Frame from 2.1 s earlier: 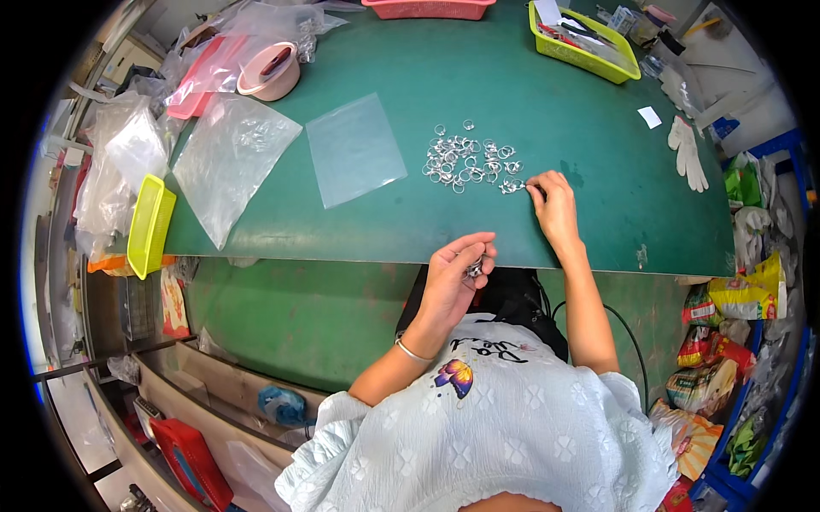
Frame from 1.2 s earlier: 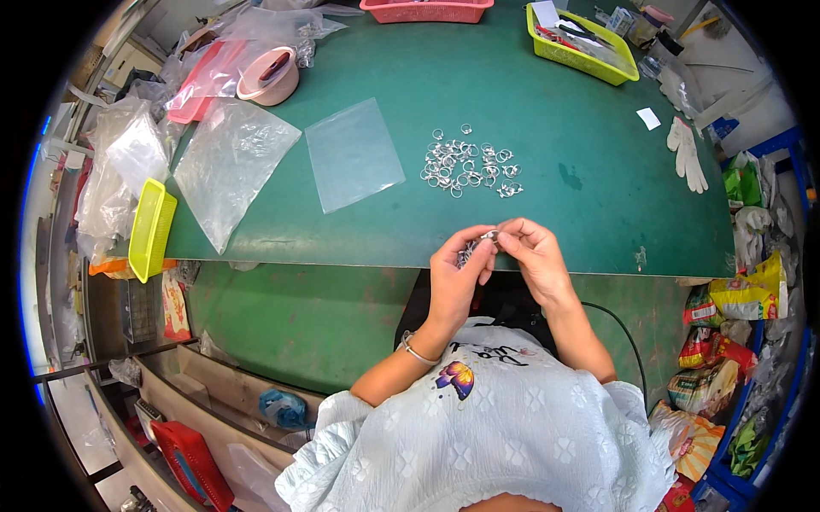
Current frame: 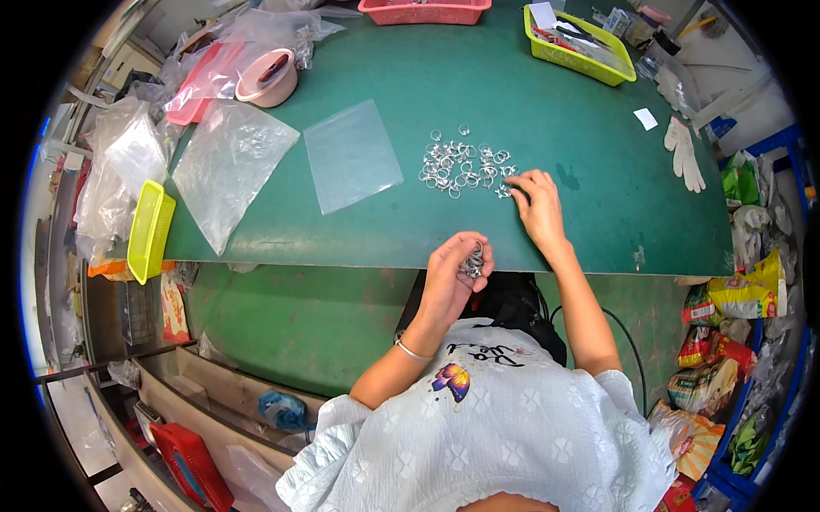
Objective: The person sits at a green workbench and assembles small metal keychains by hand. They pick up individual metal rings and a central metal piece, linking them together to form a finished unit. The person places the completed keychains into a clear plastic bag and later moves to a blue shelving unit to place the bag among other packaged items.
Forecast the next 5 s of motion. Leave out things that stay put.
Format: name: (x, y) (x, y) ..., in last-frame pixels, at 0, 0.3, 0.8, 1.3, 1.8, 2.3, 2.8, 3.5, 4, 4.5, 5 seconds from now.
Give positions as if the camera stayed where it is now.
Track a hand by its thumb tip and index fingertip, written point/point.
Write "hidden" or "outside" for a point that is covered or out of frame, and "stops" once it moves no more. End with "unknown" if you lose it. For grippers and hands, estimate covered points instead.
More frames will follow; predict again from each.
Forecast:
bunch of silver rings: (471, 262) (468, 264) (467, 263) (469, 285) (470, 297) (474, 302) (467, 284) (417, 261) (441, 277) (442, 250) (456, 265)
silver ring: (504, 192) (501, 196) (497, 253) (505, 279) (511, 295) (516, 304) (508, 285) hidden hidden hidden hidden
silver ring: hidden hidden hidden hidden hidden hidden hidden hidden hidden (484, 207) (482, 249)
left hand: (471, 240)/(485, 240) (469, 241)/(477, 234) (492, 264)/(495, 237) (500, 294)/(507, 265) (504, 308)/(514, 279) (503, 305)/(521, 289) (493, 277)/(508, 267) (420, 233)/(429, 226) (449, 251)/(459, 242) (465, 239)/(467, 224) (480, 258)/(484, 238)
right hand: (514, 189)/(512, 182) (508, 206)/(508, 201) (502, 263)/(505, 251) (503, 291)/(515, 280) (503, 309)/(523, 283) (501, 323)/(520, 295) (512, 291)/(513, 286) (439, 56)/(441, 52) (491, 192)/(493, 183) (493, 220)/(493, 215) (489, 264)/(495, 250)

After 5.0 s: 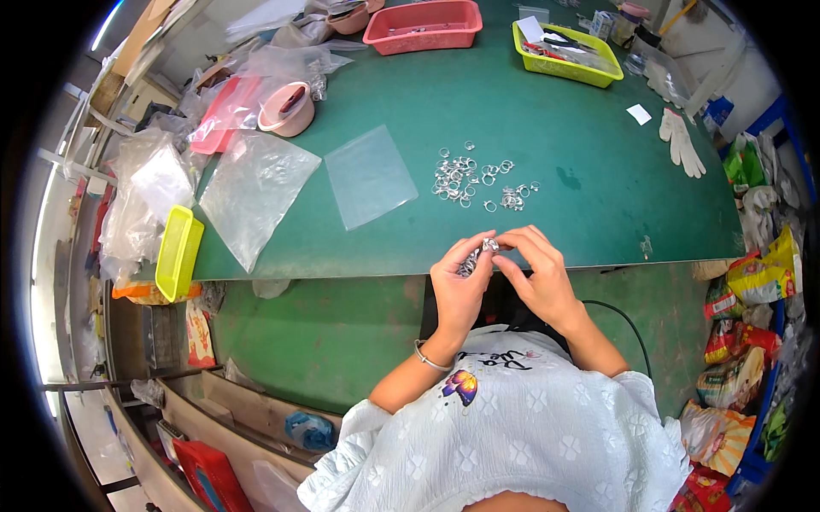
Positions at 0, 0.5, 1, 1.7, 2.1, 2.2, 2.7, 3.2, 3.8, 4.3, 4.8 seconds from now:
bunch of silver rings: (469, 262) (472, 262) (474, 267) (478, 254) (477, 254) (477, 246) (471, 228) (473, 226) (474, 218) (473, 228) (476, 227)
silver ring: (491, 244) (513, 251) (498, 261) hidden hidden hidden hidden hidden hidden hidden hidden
silver ring: hidden hidden hidden hidden (526, 190) (522, 197) (503, 209) (502, 211) (509, 208) hidden hidden
silver ring: (534, 187) (534, 187) (534, 187) (534, 187) (534, 187) (534, 187) (534, 187) (534, 187) (534, 187) (533, 192) (502, 214)
left hand: (490, 254)/(493, 235) (488, 256)/(494, 240) (475, 267)/(490, 245) (476, 239)/(492, 232) (483, 233)/(495, 232) (491, 231)/(498, 226) (493, 219)/(496, 215) (493, 218)/(496, 213) (491, 211)/(499, 201) (470, 209)/(481, 214) (496, 227)/(493, 212)
right hand: (498, 257)/(503, 244) (509, 260)/(509, 242) (500, 269)/(489, 251) (513, 233)/(511, 221) (531, 190)/(532, 184) (525, 195)/(523, 196) (507, 211)/(507, 203) (508, 210)/(507, 203) (511, 212)/(504, 214) (537, 193)/(537, 186) (505, 211)/(497, 213)

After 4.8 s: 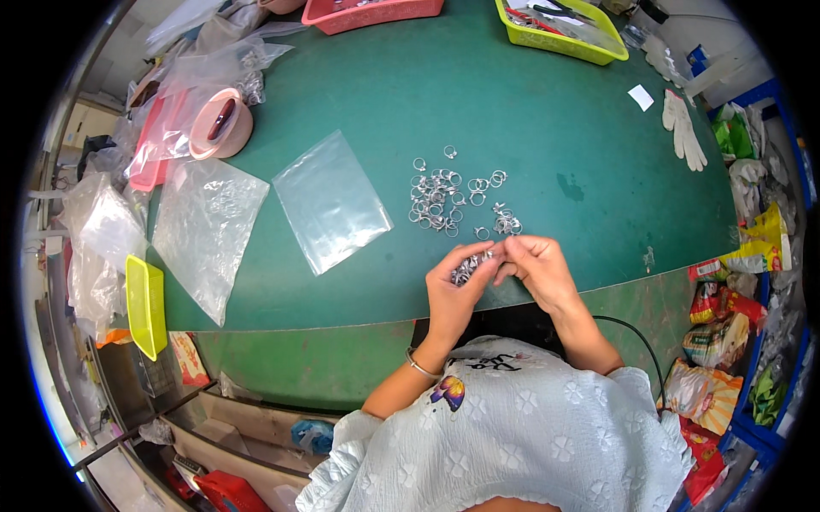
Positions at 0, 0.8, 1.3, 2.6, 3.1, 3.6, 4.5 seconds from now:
bunch of silver rings: (469, 266) (466, 267) (464, 281) (452, 280) (443, 284) (451, 283) (461, 277)
silver ring: hidden hidden (504, 221) (533, 80) hidden hidden hidden
left hand: (493, 265)/(488, 244) (490, 261)/(489, 249) (463, 262)/(474, 260) (444, 249)/(461, 260) (435, 256)/(453, 263) (455, 255)/(464, 247) (456, 256)/(473, 247)
right hand: (504, 248)/(492, 247) (502, 245)/(495, 250) (506, 228)/(507, 211) (540, 82)/(533, 82) (509, 164)/(506, 151) (505, 208)/(499, 208) (505, 186)/(506, 175)

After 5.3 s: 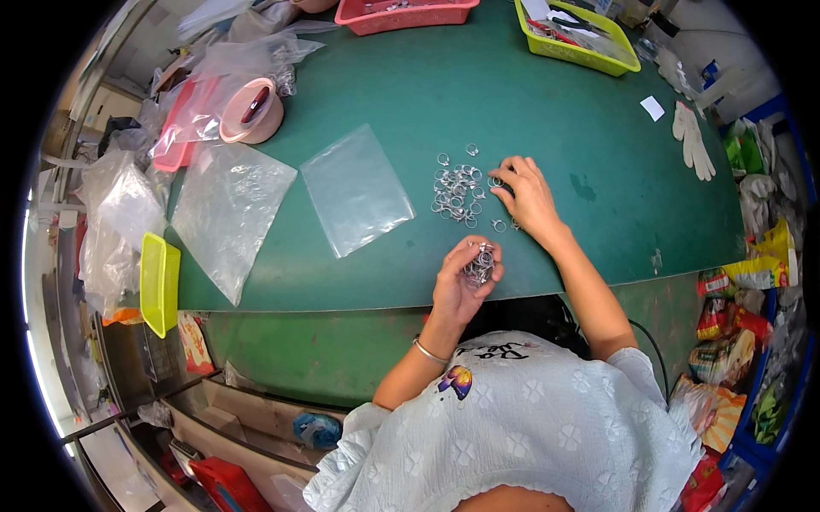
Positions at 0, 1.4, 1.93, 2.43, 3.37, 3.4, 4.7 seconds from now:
bunch of silver rings: (479, 264) (458, 167) (465, 175) (453, 167) (458, 170) (448, 163) (462, 170)
silver ring: (496, 182) (505, 184) (497, 155) hidden hidden hidden hidden
left hand: (471, 242)/(487, 243) (461, 157)/(471, 142) (471, 153)/(483, 152) (444, 145)/(464, 141) (458, 150)/(467, 146) (447, 146)/(460, 143) (464, 152)/(470, 154)
right hand: (498, 185)/(497, 174) (509, 191)/(507, 176) (505, 153)/(497, 158) (485, 162)/(477, 147) (493, 160)/(490, 157) (492, 162)/(489, 156) (494, 162)/(495, 149)

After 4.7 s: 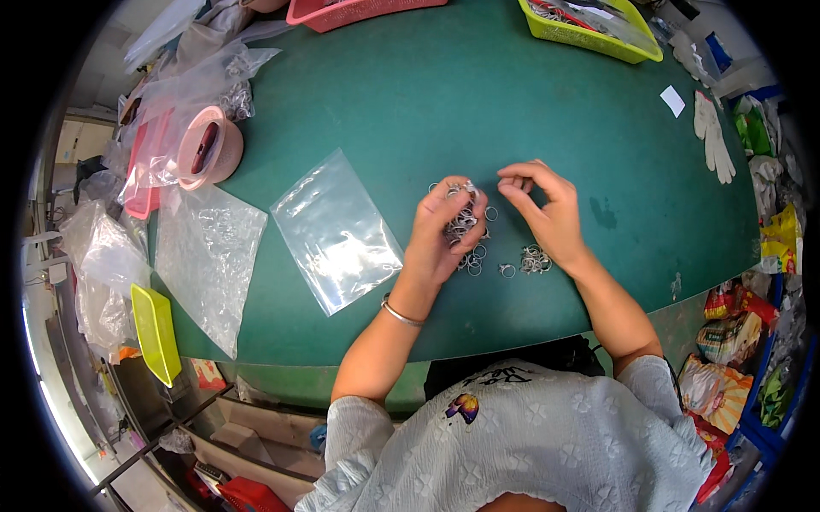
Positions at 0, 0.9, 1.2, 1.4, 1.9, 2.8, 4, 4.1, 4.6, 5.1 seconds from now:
bunch of silver rings: (461, 215) (470, 209) (469, 209) (472, 218) (472, 222) (476, 218) (421, 193) (423, 193) (344, 263) (390, 340)
small clear plastic bag: (337, 232) (337, 232) (337, 232) (337, 232) (337, 232) (337, 232) (337, 232) (337, 232) (337, 232) (325, 243)
silver ring: hidden (497, 195) (497, 197) (488, 193) (489, 205) (493, 194) (424, 171) (424, 171) hidden hidden
left hand: (462, 192)/(471, 192) (492, 203)/(496, 187) (497, 205)/(497, 190) (485, 200)/(492, 200) (465, 190)/(488, 202) (450, 177)/(503, 188) (391, 168)/(425, 154) (392, 169)/(426, 155) (307, 255)/(325, 233) (363, 334)/(381, 318)
right hand: (500, 195)/(501, 179) (507, 195)/(506, 185) (505, 198)/(507, 187) (500, 200)/(501, 188) (501, 205)/(500, 199) (509, 210)/(502, 201) (502, 213)/(504, 208) (500, 208)/(501, 200) (404, 281)/(383, 245) (377, 251)/(377, 247)

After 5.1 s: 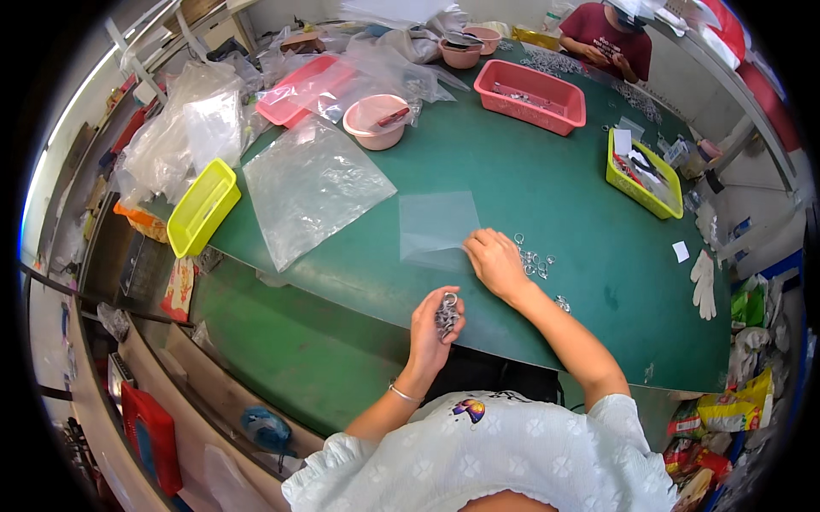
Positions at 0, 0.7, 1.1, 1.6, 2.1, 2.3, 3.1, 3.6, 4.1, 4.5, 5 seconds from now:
bunch of silver rings: (446, 315) (437, 231) (449, 204) stops
silver ring: hidden hidden hidden (522, 237) (535, 250) (545, 253) (546, 249) (544, 252) (549, 249) (543, 240) (545, 240)
left hand: (440, 292)/(455, 290) (430, 216)/(412, 197) (420, 219)/(411, 207) (515, 295)/(519, 276) (528, 254)/(535, 245) (533, 257)/(540, 247) (532, 265)/(539, 254) (534, 265)/(540, 251) (545, 262)/(548, 246) (538, 250)/(541, 236) (539, 251)/(543, 238)
right hand: (471, 250)/(472, 249) (473, 256)/(471, 248) (508, 254)/(507, 242) (530, 286)/(525, 275) (555, 279)/(551, 278) (558, 259)/(553, 261) (559, 267)/(561, 260) (549, 267)/(550, 260) (552, 261)/(551, 253) (555, 258)/(554, 249) (559, 252)/(554, 255)

